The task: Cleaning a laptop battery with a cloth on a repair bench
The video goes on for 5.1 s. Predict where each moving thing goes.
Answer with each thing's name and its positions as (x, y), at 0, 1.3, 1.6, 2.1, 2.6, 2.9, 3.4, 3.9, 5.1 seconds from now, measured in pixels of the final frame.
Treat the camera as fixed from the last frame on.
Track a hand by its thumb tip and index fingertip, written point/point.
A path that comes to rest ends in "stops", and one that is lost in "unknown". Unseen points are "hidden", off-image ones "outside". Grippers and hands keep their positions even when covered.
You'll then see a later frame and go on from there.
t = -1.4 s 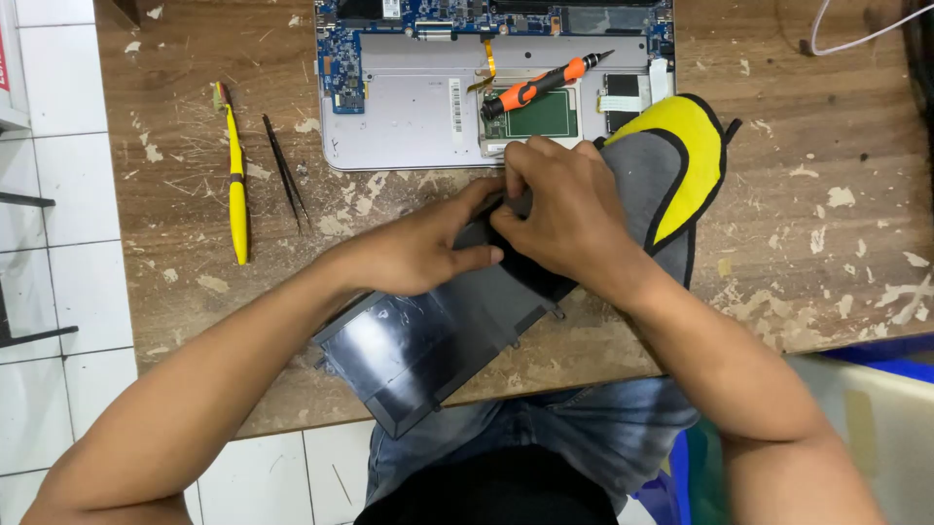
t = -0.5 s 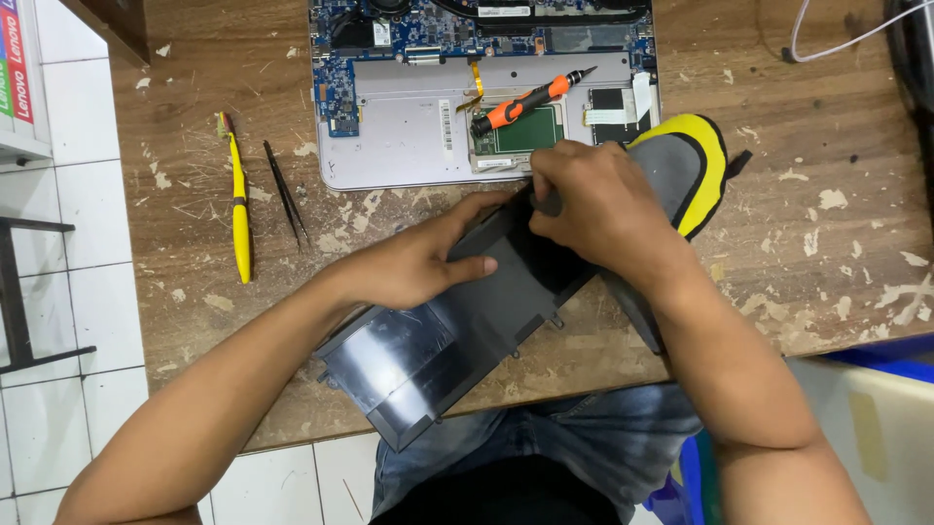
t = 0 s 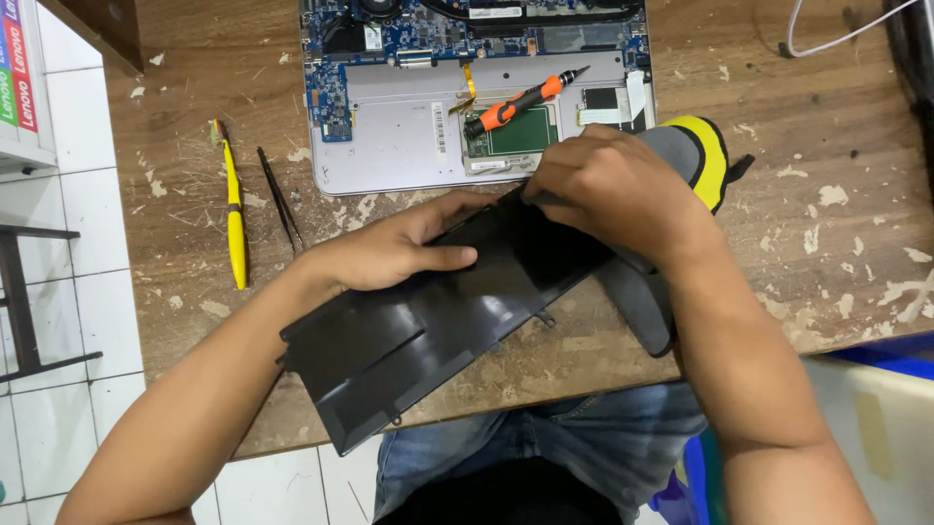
black laptop battery: (445, 311) (442, 306) (443, 306) (439, 311) (449, 297) (455, 269) (440, 214) (436, 200) (446, 198)
gray and yellow cleaning cloth: (657, 219) (651, 215) (655, 217) (653, 216) (644, 223) (642, 223) (631, 226) (632, 225) (613, 229)
left hand: (474, 252)/(500, 200) (468, 254)/(498, 202) (462, 252)/(493, 200) (468, 262)/(501, 202) (467, 260)/(494, 181) (454, 238)/(465, 149) (418, 180)/(389, 111) (418, 181)/(409, 141) (436, 189)/(422, 162)
right hand: (545, 200)/(542, 189) (543, 200)/(541, 191) (548, 192)/(546, 180) (549, 191)/(550, 177) (573, 135)/(574, 123) (594, 144)/(567, 123) (530, 162)/(545, 132) (544, 168)/(558, 128) (555, 158)/(564, 139)

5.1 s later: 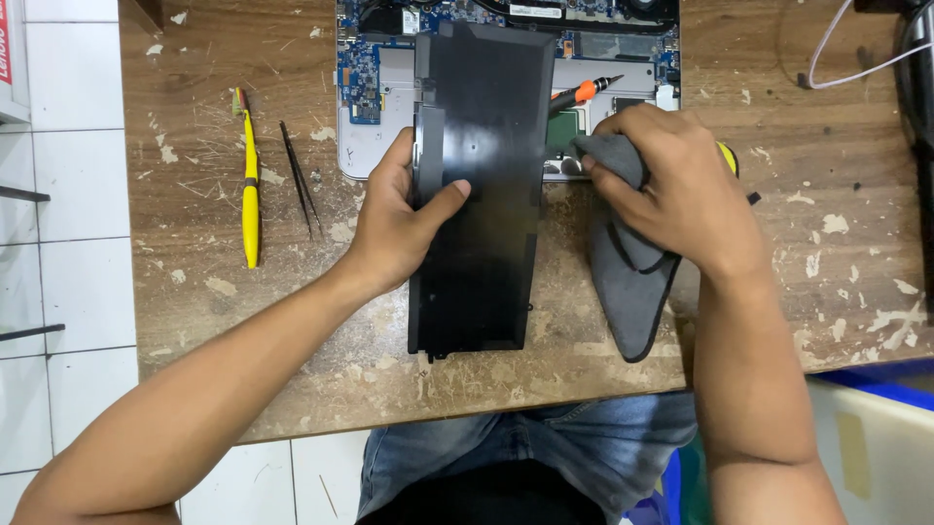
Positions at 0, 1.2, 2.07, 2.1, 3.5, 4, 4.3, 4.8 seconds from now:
black laptop battery: (476, 193) (495, 213) (483, 246) (481, 249) (481, 266) stops
gray and yellow cleaning cloth: (642, 238) (626, 244) (629, 240) (628, 243) (630, 258) (633, 254) (634, 258) (633, 250)
left hand: (467, 183)/(456, 154) (481, 213)/(493, 172) (490, 234)/(510, 205) (490, 236)/(510, 209) (494, 244)/(501, 241) stops
right hand: (591, 162)/(602, 144) (596, 160)/(586, 146) (586, 152)/(580, 131) (580, 158)/(573, 137) (576, 152)/(574, 134) (568, 146)/(570, 134) (540, 182)/(534, 164) (582, 139)/(587, 122)

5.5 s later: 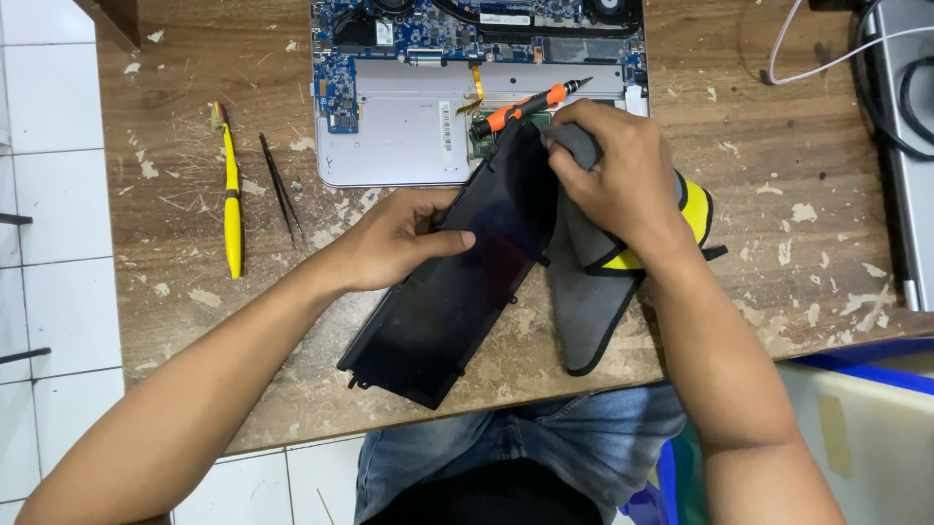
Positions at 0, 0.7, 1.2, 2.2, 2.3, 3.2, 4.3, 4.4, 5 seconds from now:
black laptop battery: (461, 265) (459, 265) (459, 264) (462, 241) (464, 232) (469, 216) (472, 227) (473, 228) (480, 237)
gray and yellow cleaning cloth: (610, 248) (613, 254) (613, 252) (599, 249) (597, 244) (587, 258) (591, 217) (593, 214) (603, 211)
left hand: (477, 240)/(486, 239) (474, 241)/(487, 234) (470, 235)/(489, 228) (460, 212)/(473, 211) (453, 207)/(467, 201) (432, 171)/(453, 160) (443, 177)/(466, 159) (443, 178)/(467, 161) (453, 189)/(479, 171)
right hand: (553, 145)/(550, 128) (573, 156)/(570, 144) (570, 157)/(565, 140) (550, 147)/(555, 133) (559, 139)/(566, 124) (549, 175)/(544, 169) (606, 112)/(609, 101) (611, 109)/(614, 95) (630, 96)/(629, 88)

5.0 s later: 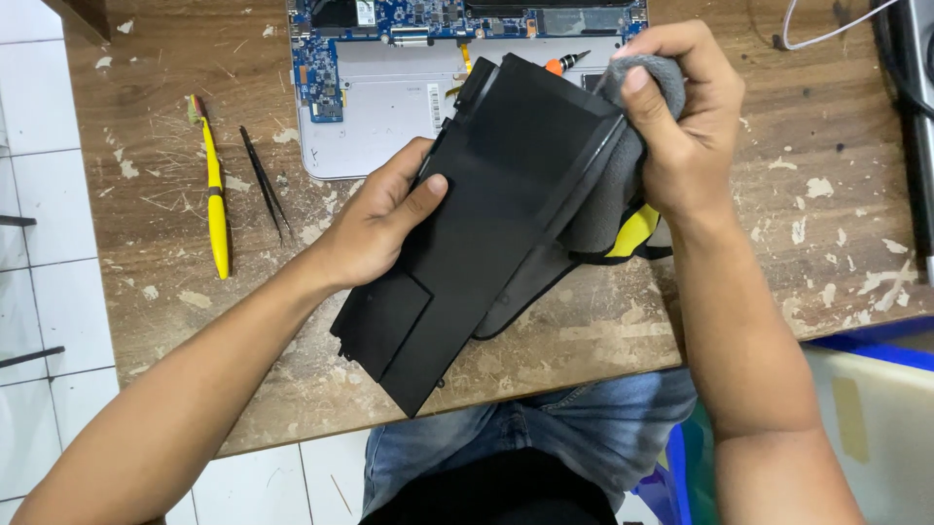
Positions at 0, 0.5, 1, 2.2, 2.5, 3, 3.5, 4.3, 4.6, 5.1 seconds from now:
black laptop battery: (473, 229) (472, 233) (472, 233) (474, 250) stops
gray and yellow cleaning cloth: (603, 197) (605, 198) (602, 199) (618, 218) (619, 219) (616, 212) (613, 210) (617, 216) (616, 222) (626, 215)
left hand: (441, 179)/(470, 158) (443, 184)/(469, 171) (445, 182)/(471, 170) (460, 196)/(479, 194) (461, 200)/(481, 194) (454, 192)/(476, 181) (456, 192)/(477, 179) (460, 197)/(478, 197) (463, 201)/(483, 193) (458, 195)/(478, 192)
right hand: (628, 70)/(628, 61) (612, 79)/(610, 71) (612, 71)/(606, 70) (579, 113)/(607, 139) (576, 120)/(616, 152) (590, 91)/(606, 104) (621, 80)/(604, 102) (587, 112)/(610, 146) (582, 122)/(609, 160) (610, 94)/(634, 137)

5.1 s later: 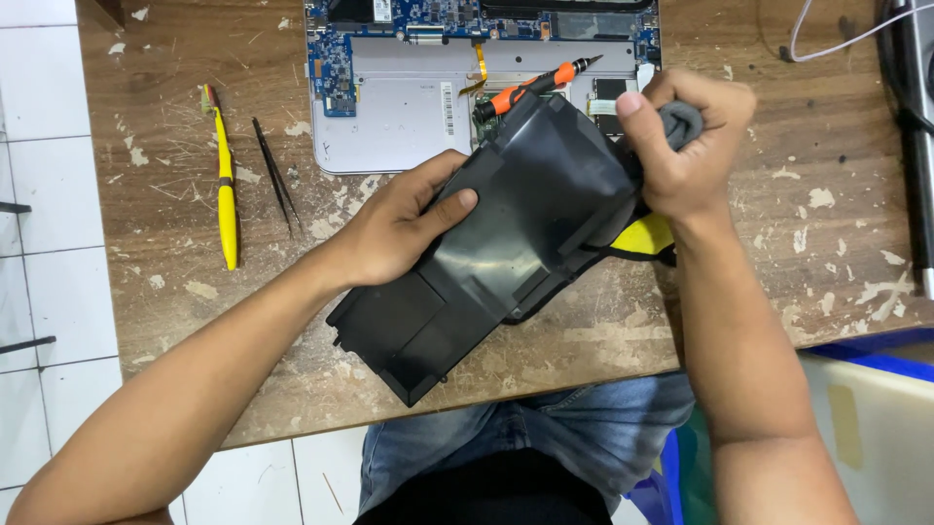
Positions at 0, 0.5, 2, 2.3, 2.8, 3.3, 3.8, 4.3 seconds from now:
right hand: (626, 98)/(647, 141) (644, 90)/(613, 105) (598, 114)/(629, 155) (600, 110)/(628, 151) (660, 84)/(635, 126) (681, 75)/(625, 82) (660, 111)/(592, 110) (644, 83)/(605, 123)

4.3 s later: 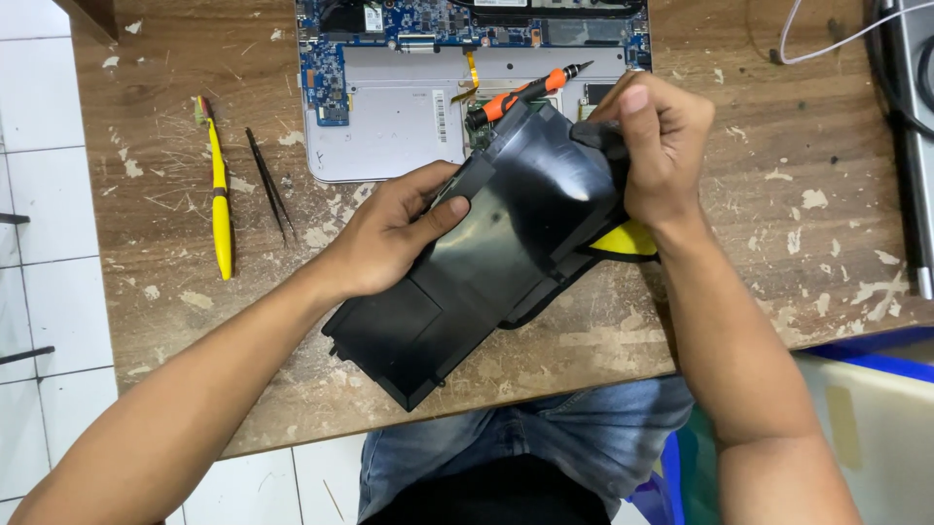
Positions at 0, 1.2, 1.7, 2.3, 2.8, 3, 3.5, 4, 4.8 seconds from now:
black laptop battery: (474, 252) (473, 257) (474, 257) (472, 260) (471, 268) (470, 268) (467, 283) stops
gray and yellow cleaning cloth: (616, 222) (611, 234) (616, 234) (633, 229) (641, 237) (643, 237) (641, 239) (640, 240) (625, 265)
left hand: (466, 202)/(488, 194) (469, 202)/(490, 194) (470, 207)/(495, 196) (466, 207)/(491, 197) (466, 213)/(489, 210) (467, 211)/(489, 204) (479, 215)/(508, 194) (479, 225)/(508, 204) (485, 220)/(513, 198)
right hand: (633, 92)/(597, 131) (617, 108)/(627, 166) (585, 123)/(620, 169) (652, 124)/(627, 92) (630, 180)/(622, 167) (624, 182)/(622, 165) (587, 162)/(590, 144) (576, 156)/(571, 143) (551, 151)/(580, 159)

